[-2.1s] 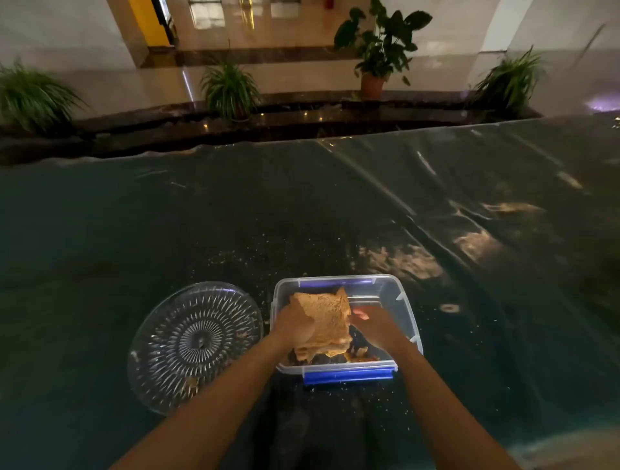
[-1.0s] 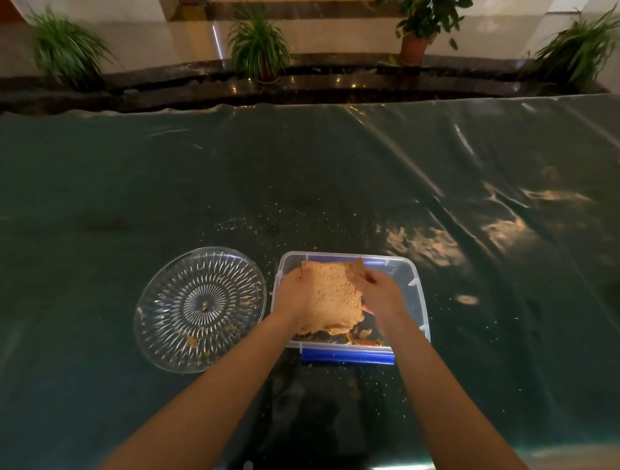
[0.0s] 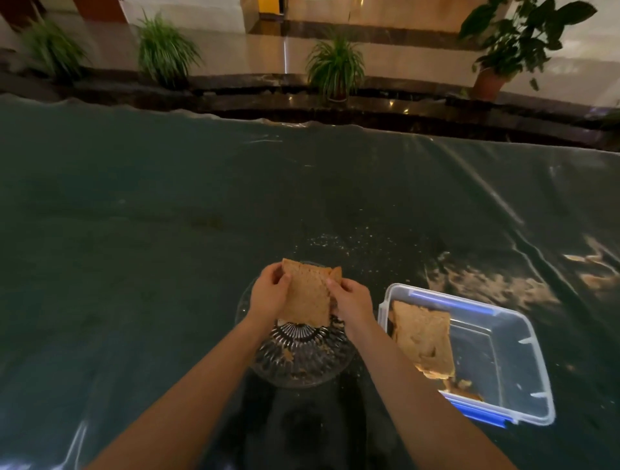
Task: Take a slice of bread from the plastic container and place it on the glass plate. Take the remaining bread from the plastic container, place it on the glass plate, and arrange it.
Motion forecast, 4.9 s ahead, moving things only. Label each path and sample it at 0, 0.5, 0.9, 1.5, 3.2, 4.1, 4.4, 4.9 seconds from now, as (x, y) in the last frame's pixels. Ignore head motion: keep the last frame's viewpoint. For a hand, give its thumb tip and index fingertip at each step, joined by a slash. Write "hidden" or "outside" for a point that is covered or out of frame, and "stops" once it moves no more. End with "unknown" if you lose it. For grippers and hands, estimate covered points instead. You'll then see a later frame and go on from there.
stack of brown bread slices: (423, 338) (423, 338) (423, 338) (423, 338) (438, 345) (447, 290) (392, 279) (307, 291)
left hand: (288, 272)/(286, 264) (289, 280)/(289, 268) (281, 284)/(291, 272) (307, 262)/(306, 243) (431, 317)/(417, 318) (419, 262)/(418, 245) (362, 251)/(361, 235) (286, 262)/(292, 259)
right hand: (328, 280)/(327, 280) (323, 277)/(324, 274) (325, 268)/(321, 281) (377, 263)/(375, 266) (454, 320)/(449, 319) (475, 276)/(467, 262) (420, 260)/(413, 249) (329, 272)/(326, 265)

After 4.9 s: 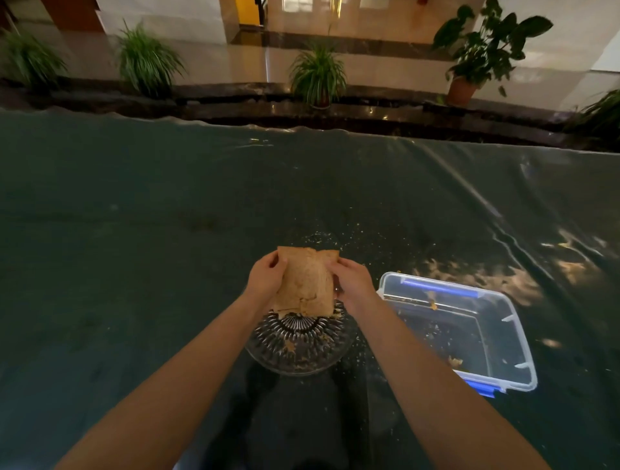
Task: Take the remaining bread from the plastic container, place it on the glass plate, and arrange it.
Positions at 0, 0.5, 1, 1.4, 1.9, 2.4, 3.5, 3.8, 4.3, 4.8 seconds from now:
stack of brown bread slices: (306, 282) (299, 289) (299, 290) (301, 291) (300, 302) (301, 297) (299, 311) (300, 322) stops
left hand: (286, 256)/(290, 253) (281, 279)/(279, 264) (284, 276)/(283, 273) (284, 275)/(287, 274) (286, 291)/(286, 280) (285, 289)/(286, 292) (288, 305)/(282, 283) (281, 317)/(278, 303) (284, 300)/(281, 295) (291, 299)/(278, 282)
right hand: (326, 263)/(323, 257) (320, 273)/(324, 270) (319, 272)/(320, 279) (312, 285)/(322, 280) (315, 295)/(325, 286) (314, 291)/(317, 293) (316, 310)/(323, 298) (321, 318)/(328, 309) (306, 299)/(315, 288) (310, 299)/(327, 280)

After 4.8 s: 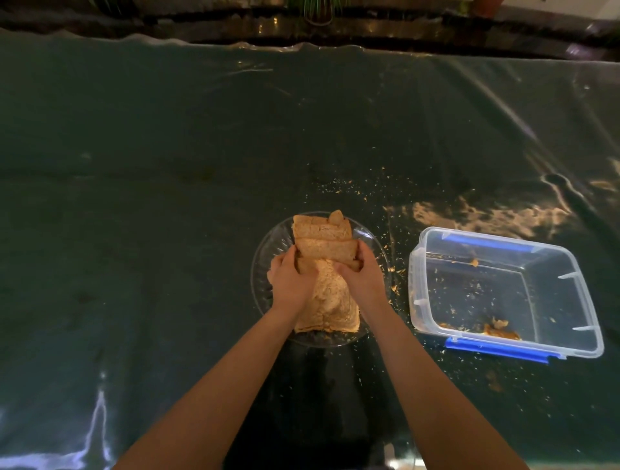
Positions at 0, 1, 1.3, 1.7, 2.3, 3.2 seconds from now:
left hand: (313, 263)/(295, 243) (308, 274)/(296, 242) (310, 272)/(296, 247) (307, 279)/(296, 256) (302, 282)/(294, 264) (311, 276)/(297, 244)
right hand: (334, 262)/(352, 237) (329, 274)/(341, 243) (334, 271)/(359, 247) (341, 282)/(358, 258) (349, 280)/(360, 258) (337, 276)/(357, 243)

